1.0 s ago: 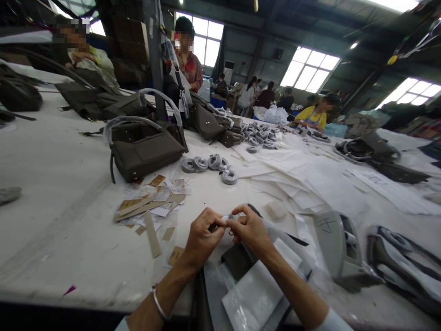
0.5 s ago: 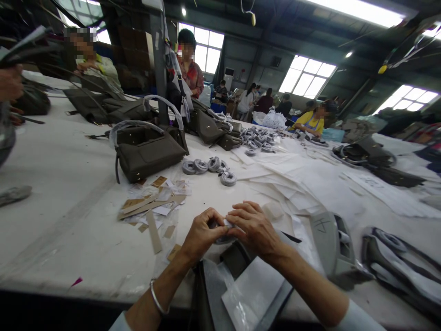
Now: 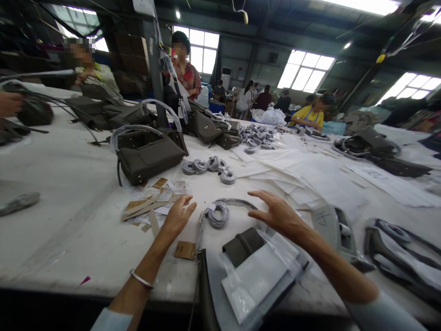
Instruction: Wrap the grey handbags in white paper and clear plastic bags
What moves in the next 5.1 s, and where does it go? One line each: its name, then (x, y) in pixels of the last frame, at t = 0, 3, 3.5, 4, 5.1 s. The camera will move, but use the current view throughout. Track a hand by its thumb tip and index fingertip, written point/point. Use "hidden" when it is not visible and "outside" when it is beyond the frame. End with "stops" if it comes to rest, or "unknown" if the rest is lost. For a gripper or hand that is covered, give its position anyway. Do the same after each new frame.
grey handbag with gold clasp: (150, 156) (152, 155) (153, 154) (162, 167) (257, 248)
left hand: (196, 203)/(194, 198) (124, 163)/(124, 165) (133, 162)/(132, 164) (174, 187)/(170, 183) (226, 262)/(227, 253)

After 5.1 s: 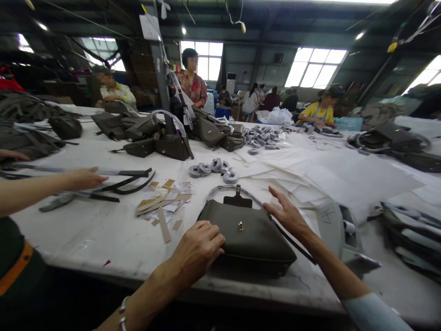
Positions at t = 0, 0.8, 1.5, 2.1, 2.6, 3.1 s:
grey handbag with gold clasp: (245, 235) (237, 236) (233, 246) (233, 244) (232, 247) (232, 248)
left hand: (222, 251)/(223, 243) (214, 247)/(229, 234) (226, 272)/(230, 251) (243, 263)/(233, 228) (242, 270)/(229, 233) (231, 269)/(235, 265)
right hand: (265, 204)/(268, 189) (261, 252)/(239, 235) (222, 255)/(216, 235) (223, 264)/(217, 231) (227, 203)/(229, 194) (221, 214)/(222, 201)

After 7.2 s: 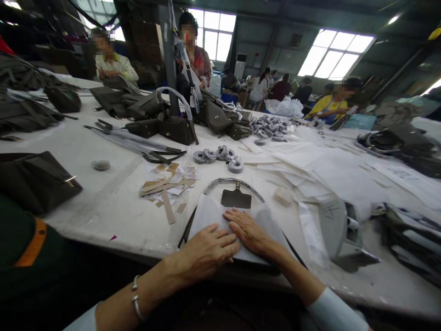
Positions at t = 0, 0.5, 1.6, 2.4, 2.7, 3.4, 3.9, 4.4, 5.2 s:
thin white paper sheet: (234, 230) (235, 234) (237, 232) (239, 231) (239, 234) (237, 237) stops
left hand: (232, 260)/(240, 247) (221, 270)/(230, 256) (234, 245)/(238, 243) (233, 241)/(236, 242) (241, 255)/(234, 241) (239, 238)/(235, 227) (246, 251)/(235, 214) (238, 241)/(234, 222) (235, 258)/(242, 246)
right hand: (231, 224)/(224, 216) (226, 231)/(222, 218) (238, 238)/(240, 240) (238, 239)/(235, 237) (236, 243)/(237, 242) (244, 210)/(238, 206) (251, 199)/(252, 190) (232, 220)/(236, 221) (233, 222)/(236, 224)

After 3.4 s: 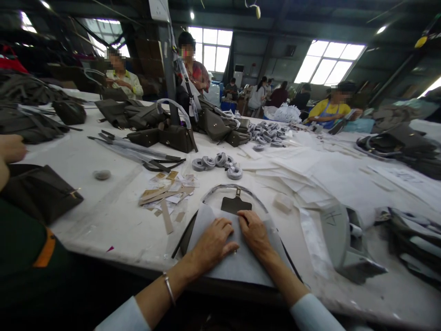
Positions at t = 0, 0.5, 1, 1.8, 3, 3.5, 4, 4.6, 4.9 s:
grey handbag with gold clasp: (236, 246) (235, 246) (235, 246) (235, 247) (233, 252) (233, 254) (236, 255) (238, 244) (238, 242)
left hand: (238, 248)/(234, 236) (246, 262)/(234, 223) (237, 251)/(233, 231) (234, 270)/(241, 256) (235, 282)/(237, 261) (235, 285)/(237, 263) (238, 294)/(238, 271) (228, 266)/(235, 251) (226, 267)/(235, 250)
right hand: (243, 218)/(237, 214) (249, 207)/(250, 197) (231, 229)/(235, 230) (232, 231)/(235, 233) (234, 250)/(232, 254) (233, 257)/(229, 258) (235, 249)/(234, 256) (238, 242)/(239, 247) (229, 229)/(224, 213)

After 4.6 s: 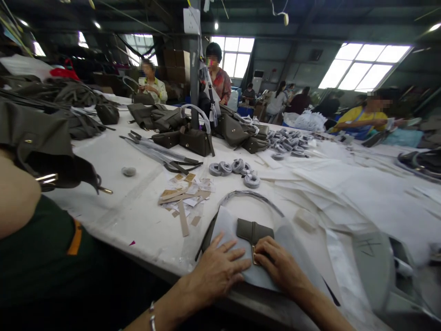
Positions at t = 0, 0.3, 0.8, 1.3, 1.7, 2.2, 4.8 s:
coiled strap in white wrapping: (216, 169) (216, 169) (216, 169) (216, 169) (216, 169) (212, 171) (208, 178)
left hand: (244, 280)/(253, 265) (242, 280)/(253, 264) (232, 262)/(239, 251) (234, 265)/(239, 254) (217, 195)/(219, 193) (214, 176)/(213, 172) (237, 251)/(254, 246)
right hand: (256, 255)/(256, 261) (247, 241)/(242, 223) (231, 237)/(227, 218) (222, 228)/(216, 213) (222, 230)/(217, 212) (223, 229)/(218, 210) (287, 170)/(282, 166)

